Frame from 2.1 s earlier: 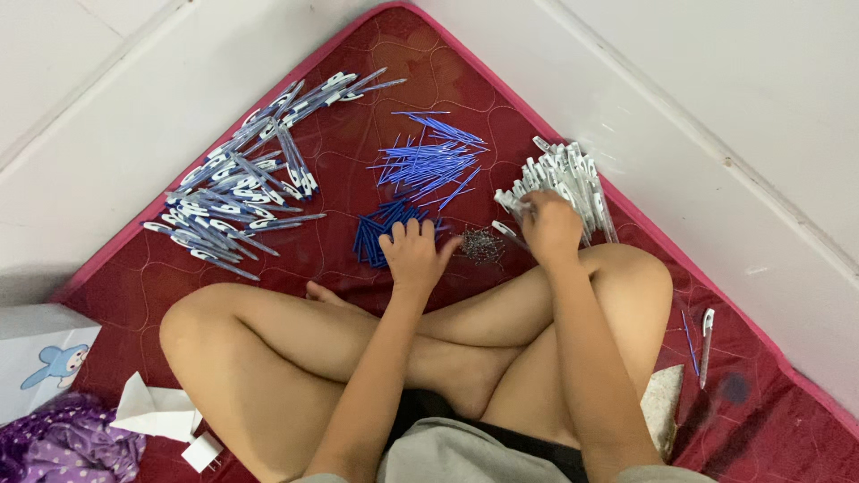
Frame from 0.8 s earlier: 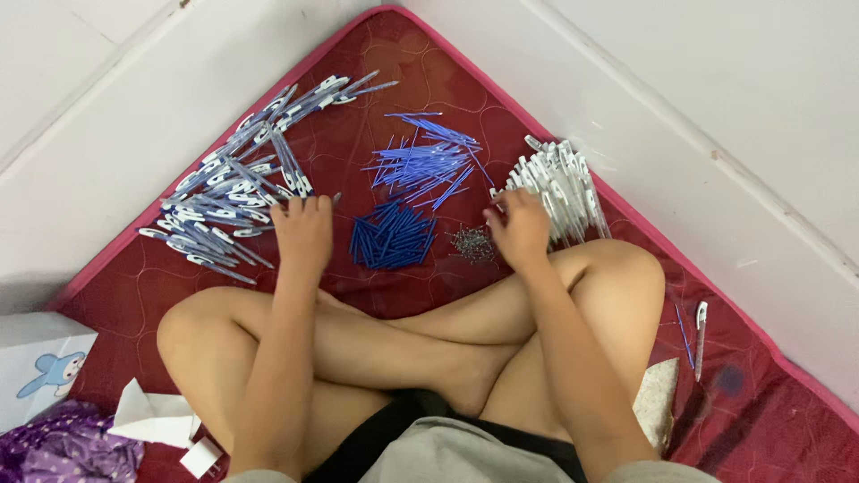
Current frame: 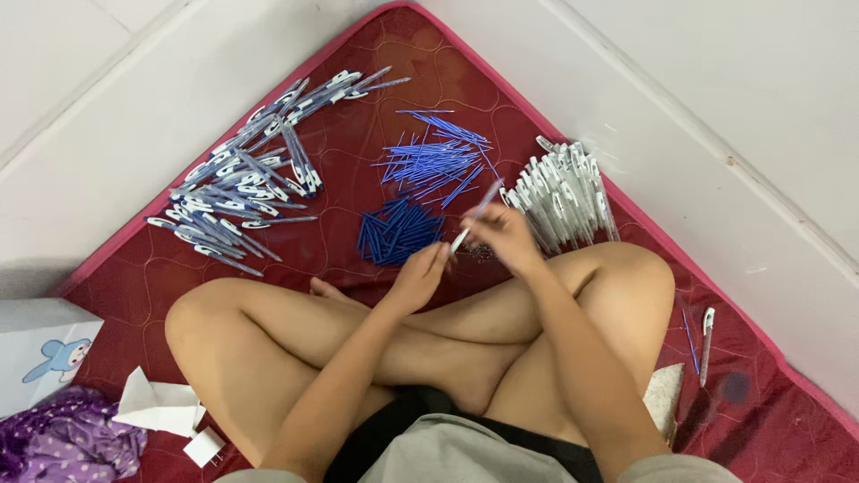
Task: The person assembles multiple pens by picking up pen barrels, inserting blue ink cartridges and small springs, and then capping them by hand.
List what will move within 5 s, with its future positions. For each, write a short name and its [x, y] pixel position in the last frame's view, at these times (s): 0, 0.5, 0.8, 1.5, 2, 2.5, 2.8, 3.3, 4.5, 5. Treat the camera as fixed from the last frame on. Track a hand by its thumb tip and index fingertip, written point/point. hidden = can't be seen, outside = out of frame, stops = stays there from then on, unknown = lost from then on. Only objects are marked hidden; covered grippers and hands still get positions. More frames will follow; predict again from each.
clear pen with white clip: [476, 216] [482, 212] [471, 222] [483, 214] [529, 187] [487, 205] [520, 202] [514, 204] [562, 189] hidden
dark blue plastic tube: hidden hidden hidden [434, 241] [381, 243] hidden hidden hidden hidden hidden
left hand: [447, 247]/[452, 261] [442, 239]/[449, 254] [430, 235]/[439, 256] [429, 229]/[433, 257] [398, 248]/[382, 246] [455, 226]/[464, 233] [458, 233]/[437, 244] [468, 251]/[430, 244] [331, 182]/[302, 162] [280, 169]/[273, 172]
right hand: [465, 223]/[464, 218] [471, 214]/[472, 206] [461, 224]/[462, 216] [470, 217]/[473, 200] [516, 190]/[519, 174] [473, 214]/[470, 198] [511, 200]/[512, 188] [507, 200]/[541, 161] [543, 185]/[558, 187] [543, 183]/[551, 180]

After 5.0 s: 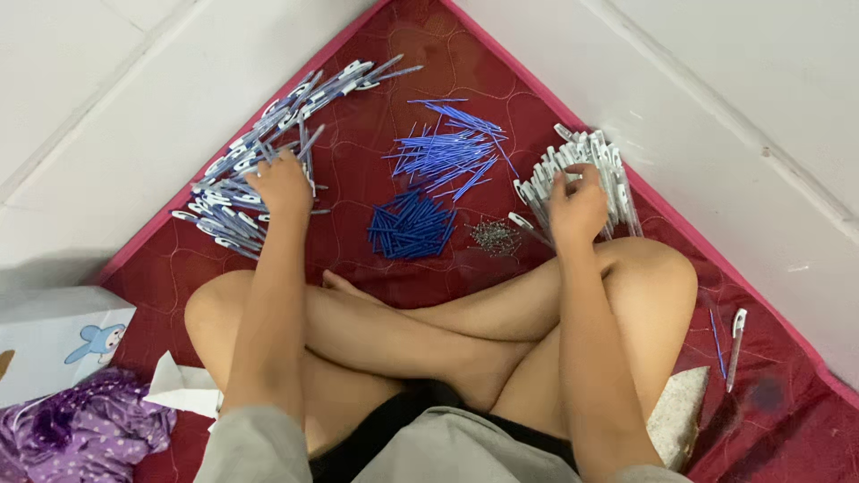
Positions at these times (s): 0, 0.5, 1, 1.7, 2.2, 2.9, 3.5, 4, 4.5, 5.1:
clear pen with white clip: [298, 153] [471, 243] [482, 241] [516, 216] [510, 224] [520, 222] [585, 183] hidden hidden hidden
clear pen with white clip: hidden hidden hidden hidden hidden hidden hidden hidden [281, 173] [462, 244]
thin blue ink refill: hidden hidden hidden hidden [468, 234] [451, 230] [466, 206] hidden hidden hidden
left hand: [294, 162]/[287, 164] [461, 246]/[455, 229] [453, 228]/[447, 250] [408, 226]/[381, 242] [457, 223]/[461, 232] [471, 240]/[431, 228] [493, 220]/[449, 207] [422, 157]/[394, 135] [309, 199]/[309, 192] [451, 230]/[444, 222]
right hand: [561, 174]/[569, 171] [481, 247]/[480, 241] [482, 244]/[481, 241] [520, 214]/[514, 209] [518, 210]/[514, 222] [530, 210]/[522, 218] [569, 184]/[579, 183] [570, 191]/[586, 180] [556, 185]/[566, 180] [454, 251]/[454, 241]

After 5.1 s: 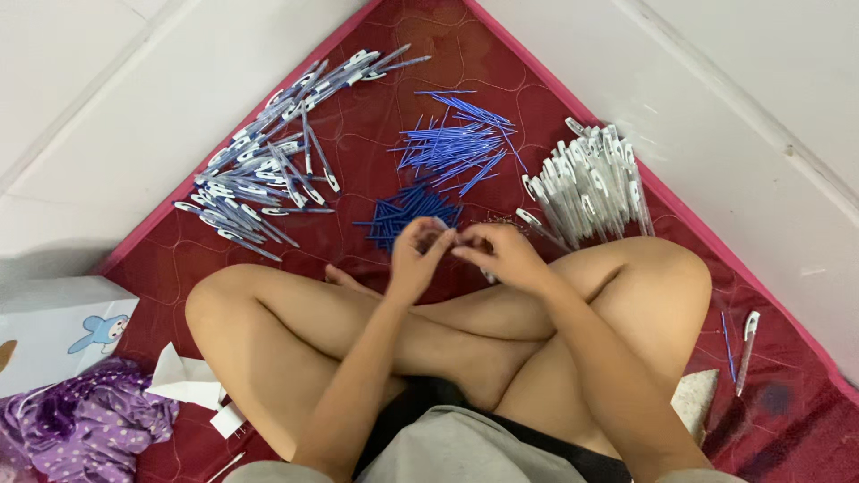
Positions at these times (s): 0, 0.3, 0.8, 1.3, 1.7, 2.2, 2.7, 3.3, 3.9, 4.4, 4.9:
clear pen with white clip: [463, 247] [500, 202] [487, 208] [472, 218] [482, 214] [559, 185] [553, 183] [531, 189] [575, 161] hidden hidden
clear pen with white clip: hidden hidden hidden hidden hidden hidden hidden hidden hidden [310, 153] [377, 177]
thin blue ink refill: hidden hidden hidden hidden hidden [498, 208] [491, 207] [485, 216] [455, 158] hidden hidden
dark blue plastic tube: hidden hidden hidden hidden hidden [436, 238] [387, 226] hidden hidden hidden hidden
left hand: [453, 232]/[446, 224] [467, 240]/[476, 243] [444, 223]/[453, 246] [437, 219]/[444, 249] [441, 221]/[451, 249] [428, 231]/[435, 252] [414, 227]/[389, 236] [485, 215]/[479, 222] [479, 180]/[476, 156] [336, 180]/[341, 179] [402, 178]/[399, 168]
right hand: [455, 253]/[456, 243] [498, 201]/[494, 212] [490, 205]/[478, 204] [472, 215]/[461, 215] [483, 212]/[468, 213] [599, 168]/[581, 169] [587, 170]/[568, 171] [551, 174]/[533, 177] [589, 167]/[583, 157] [570, 200]/[579, 202] [485, 196]/[502, 157]

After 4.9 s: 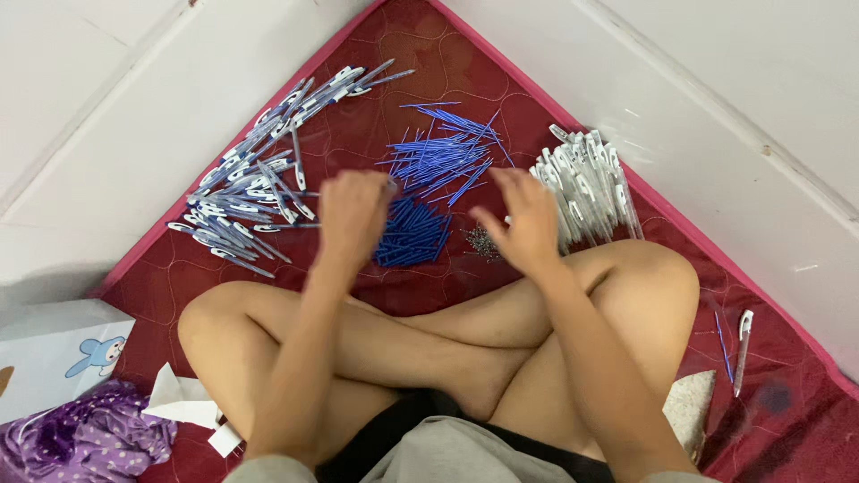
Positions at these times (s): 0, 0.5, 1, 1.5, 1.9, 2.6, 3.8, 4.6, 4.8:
clear pen with white clip: [365, 190] [462, 240] [468, 245] [498, 222] [487, 231] [512, 228] [575, 178] hidden hidden
clear pen with white clip: hidden hidden hidden hidden hidden hidden [285, 185] [438, 238] [469, 233]
left hand: [390, 191]/[387, 181] [430, 230]/[429, 234] [436, 233]/[430, 256] [386, 233]/[381, 247] [456, 230]/[451, 212] [464, 243]/[427, 243] [307, 174]/[295, 190] [429, 247]/[421, 238] [440, 241]/[448, 237]
right hand: [472, 206]/[488, 167] [461, 232]/[460, 249] [462, 248]/[463, 243] [491, 225]/[485, 216] [478, 236]/[473, 228] [513, 221]/[504, 224] [558, 186]/[568, 174] [448, 243]/[442, 210] [464, 234]/[471, 236]

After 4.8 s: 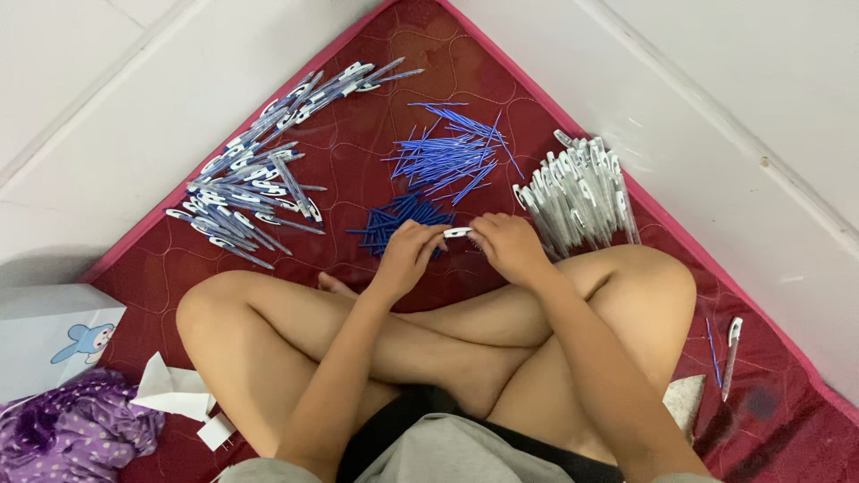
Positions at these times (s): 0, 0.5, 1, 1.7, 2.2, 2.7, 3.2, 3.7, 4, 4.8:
clear pen with white clip: [472, 232] [475, 232] [511, 215] [519, 218] [520, 223] [519, 217] [580, 178] hidden hidden hidden
clear pen with white clip: [291, 185] [291, 185] [291, 185] [291, 185] [291, 185] [291, 185] [291, 185] [292, 187] [302, 199] [461, 249]
thin blue ink refill: hidden hidden [455, 221] [460, 224] [453, 226] [444, 233] [419, 185] hidden hidden hidden
dark blue plastic tube: hidden [438, 232] [404, 231] hidden hidden hidden hidden hidden hidden hidden
left hand: [443, 239]/[451, 235] [433, 225]/[434, 248] [394, 229]/[403, 244] [397, 239]/[360, 235] [428, 230]/[427, 231] [425, 233]/[424, 232] [430, 197]/[430, 189] [322, 207]/[335, 203] [331, 200]/[334, 198] [445, 243]/[439, 231]
right hand: [467, 233]/[473, 236] [465, 234]/[462, 228] [501, 216]/[496, 210] [513, 221]/[507, 213] [519, 224]/[512, 222] [518, 221]/[512, 217] [576, 183]/[581, 164] [553, 189]/[565, 170] [548, 187]/[555, 171] [457, 245]/[452, 250]

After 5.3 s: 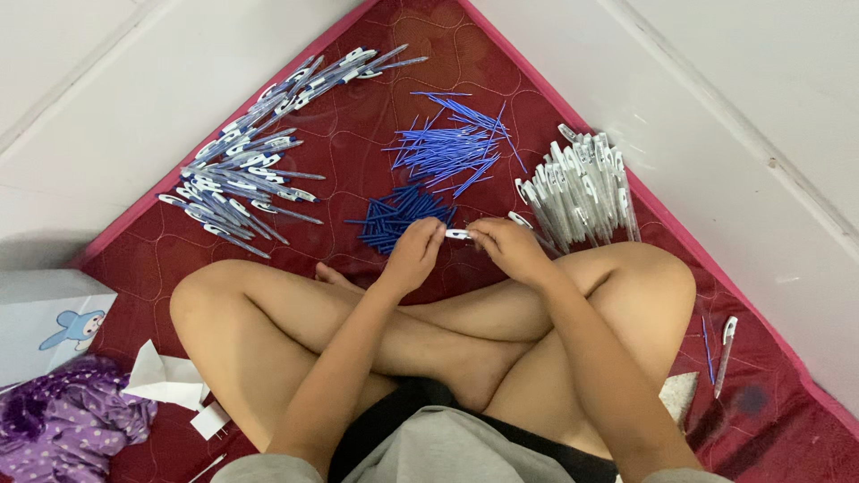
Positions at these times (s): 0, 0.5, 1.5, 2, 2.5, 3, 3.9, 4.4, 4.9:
clear pen with white clip: [475, 236] [510, 214] [522, 216] [592, 171] hidden hidden hidden hidden hidden
clear pen with white clip: hidden hidden hidden hidden [292, 183] [425, 219] [497, 203] [525, 192] [536, 187]
thin blue ink refill: hidden [456, 216] [452, 226] [428, 144] hidden hidden hidden hidden hidden
dark blue plastic tube: hidden hidden hidden hidden hidden hidden hidden [438, 232] [363, 229]
left hand: [443, 225]/[444, 241] [383, 217]/[378, 231] [468, 234]/[443, 226] [439, 170]/[430, 138] [313, 183]/[313, 174] [418, 210]/[416, 203] [461, 232]/[464, 246] [433, 224]/[437, 248] [396, 250]/[366, 236]
right hand: [471, 229]/[469, 239] [502, 206]/[495, 210] [515, 218]/[514, 213] [579, 186]/[590, 163] [570, 183]/[585, 165] [463, 235]/[467, 210] [494, 198]/[487, 202] [544, 172]/[527, 181] [558, 167]/[543, 177]

